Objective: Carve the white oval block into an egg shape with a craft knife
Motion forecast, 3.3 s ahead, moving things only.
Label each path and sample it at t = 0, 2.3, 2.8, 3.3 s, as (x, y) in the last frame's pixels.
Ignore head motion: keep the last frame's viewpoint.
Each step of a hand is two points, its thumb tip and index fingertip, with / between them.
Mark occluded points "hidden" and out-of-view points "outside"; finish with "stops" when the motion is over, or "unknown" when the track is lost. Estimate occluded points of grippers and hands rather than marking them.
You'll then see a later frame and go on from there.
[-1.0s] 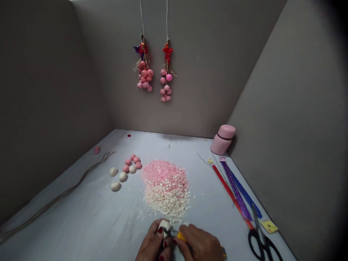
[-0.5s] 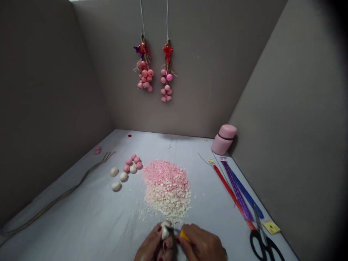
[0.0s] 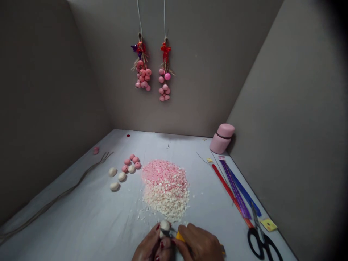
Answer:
yellow-handled craft knife: (180, 236) (180, 241) (192, 220) (178, 241)
right hand: (177, 237)/(180, 241) (176, 243)/(180, 246) (187, 222)/(188, 232) (174, 243)/(178, 244)

